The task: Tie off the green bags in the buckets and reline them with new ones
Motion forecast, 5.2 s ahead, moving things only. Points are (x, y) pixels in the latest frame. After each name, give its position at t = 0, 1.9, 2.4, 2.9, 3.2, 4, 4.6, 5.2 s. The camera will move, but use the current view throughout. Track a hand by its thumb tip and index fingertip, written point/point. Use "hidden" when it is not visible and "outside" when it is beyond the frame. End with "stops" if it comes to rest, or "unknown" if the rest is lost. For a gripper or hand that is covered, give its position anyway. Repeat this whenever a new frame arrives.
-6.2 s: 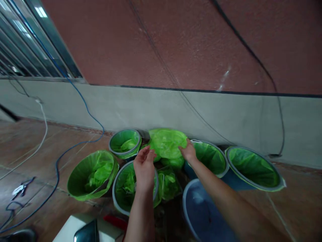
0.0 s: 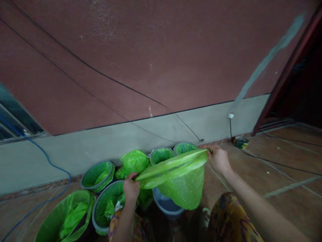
green plastic bin liner: (177, 177) (165, 171) (181, 184) (189, 194) (172, 190) (121, 215) (154, 196) (170, 190)
left hand: (138, 180)/(137, 174) (127, 176)/(126, 173) (159, 178)/(172, 183) (174, 193)/(173, 176) (150, 180)/(149, 171) (87, 241)/(87, 222) (109, 202)/(110, 189) (125, 190)/(127, 190)
right hand: (208, 151)/(202, 149) (210, 199)/(199, 191) (177, 230)/(164, 204) (173, 229)/(164, 207) (188, 202)/(188, 194) unknown

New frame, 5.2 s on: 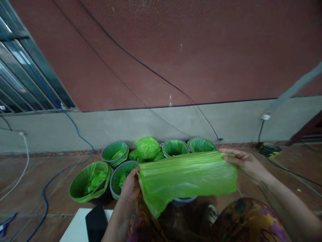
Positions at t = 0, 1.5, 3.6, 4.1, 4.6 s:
green plastic bin liner: (185, 177) (166, 175) (183, 182) (187, 179) (181, 184)
left hand: (141, 168)/(143, 169) (132, 162)/(132, 158) (143, 172)/(148, 176) (154, 192)/(155, 184) (146, 174)/(149, 174)
right hand: (222, 157)/(218, 151) (208, 177)/(204, 164) (216, 158)/(214, 161) (217, 157)/(217, 159) (214, 172)/(211, 170)

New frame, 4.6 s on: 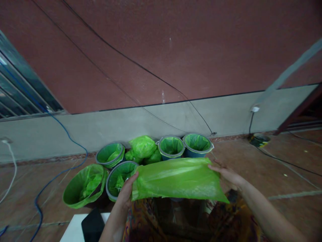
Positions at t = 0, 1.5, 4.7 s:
left hand: (140, 174)/(144, 174) (140, 181)/(139, 168) (168, 173)/(169, 172)
right hand: (208, 166)/(205, 164) (210, 178)/(206, 167) (184, 169)/(182, 174)

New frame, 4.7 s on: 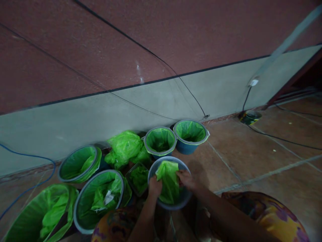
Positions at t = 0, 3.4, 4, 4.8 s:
green plastic bin liner: (169, 181) (172, 193) (173, 196) (175, 198)
left hand: (159, 179)/(159, 176) (149, 175)/(149, 173) (150, 178)/(152, 177) (161, 178)/(160, 177)
right hand: (178, 171)/(176, 176) (184, 167)/(179, 161) (176, 164)/(173, 165) (173, 168)/(170, 168)

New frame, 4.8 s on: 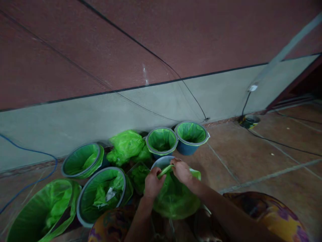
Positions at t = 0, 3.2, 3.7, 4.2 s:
green plastic bin liner: (176, 195) (176, 189) (175, 187) (172, 183)
left hand: (163, 176)/(161, 175) (157, 171)/(157, 165) (161, 166)/(162, 166) (153, 162)/(155, 159)

